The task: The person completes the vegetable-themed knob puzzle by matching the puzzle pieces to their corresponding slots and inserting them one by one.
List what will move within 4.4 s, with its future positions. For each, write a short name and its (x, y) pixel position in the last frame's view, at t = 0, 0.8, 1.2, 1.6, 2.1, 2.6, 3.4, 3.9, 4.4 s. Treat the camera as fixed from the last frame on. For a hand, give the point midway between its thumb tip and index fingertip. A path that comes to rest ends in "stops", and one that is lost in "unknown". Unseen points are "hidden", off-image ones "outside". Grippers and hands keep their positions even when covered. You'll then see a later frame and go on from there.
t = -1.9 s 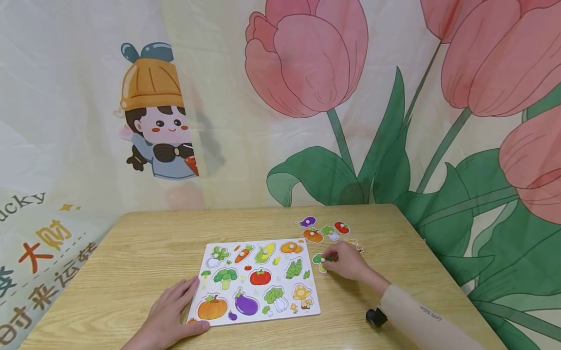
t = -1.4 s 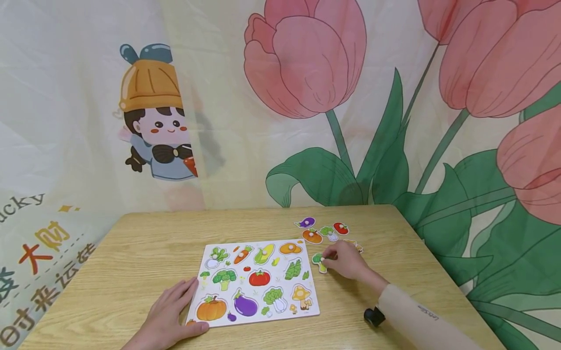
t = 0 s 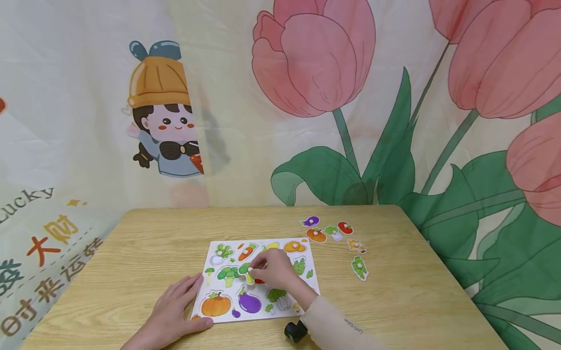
green broccoli puzzle piece: (247, 272) (232, 276) stops
right hand: (237, 268) (223, 271) (221, 271) (218, 271) (216, 271) (215, 271) (215, 271) (231, 260) (287, 236)

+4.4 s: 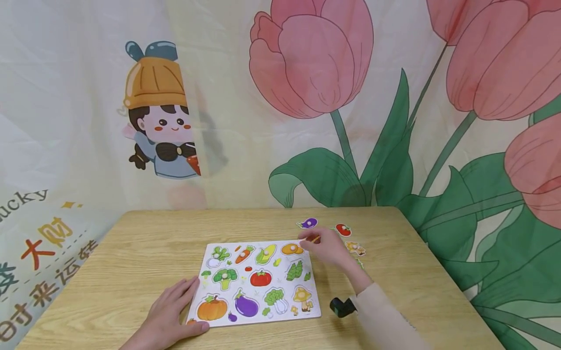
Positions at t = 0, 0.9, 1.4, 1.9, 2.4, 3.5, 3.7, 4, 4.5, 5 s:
red tomato puzzle piece: (343, 229) (343, 229) (343, 229) (342, 229) (317, 238) (269, 273) (264, 276) stops
right hand: (285, 239) (331, 222) (327, 227) (328, 224) (303, 234) (254, 267) (249, 270) (247, 272) stops

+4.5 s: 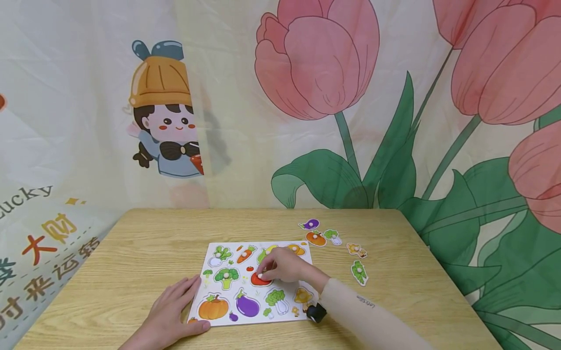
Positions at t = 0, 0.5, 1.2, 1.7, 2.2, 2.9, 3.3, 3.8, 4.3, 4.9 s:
right hand: (246, 273) (246, 274) (255, 266) (300, 253) (337, 257) (341, 269) stops

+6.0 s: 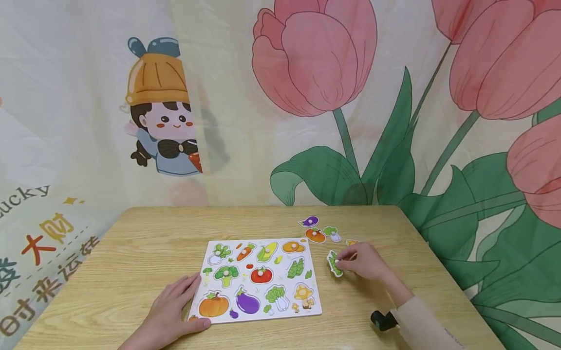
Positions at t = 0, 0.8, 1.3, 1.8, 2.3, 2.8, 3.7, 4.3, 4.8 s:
green pea pod puzzle piece: (335, 263) (299, 269) stops
right hand: (320, 260) (287, 264) (282, 264) (282, 265) (282, 265) (281, 264) (302, 235) (299, 232) (301, 230)

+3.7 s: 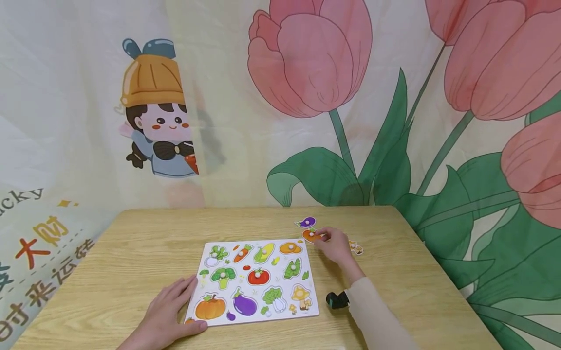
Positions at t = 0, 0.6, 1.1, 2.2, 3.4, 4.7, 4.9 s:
orange pumpkin puzzle piece: (312, 236) (311, 236) (313, 236) (246, 285) (210, 308) stops
right hand: (300, 236) (296, 232) (298, 231) (233, 281) (199, 302) stops

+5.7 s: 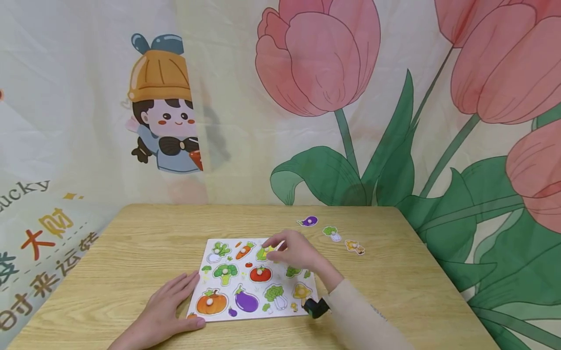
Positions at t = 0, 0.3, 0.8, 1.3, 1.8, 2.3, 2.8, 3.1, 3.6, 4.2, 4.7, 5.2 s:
purple eggplant puzzle piece: (310, 221) (310, 221) (310, 221) (308, 221) (307, 223) (307, 222) (300, 247) (292, 261) (269, 287) (246, 299) stops
right hand: (252, 251) (284, 228) (298, 220) (294, 219) (295, 221) (295, 221) (287, 245) (279, 260) (257, 285) (234, 297) (233, 298) (229, 298)

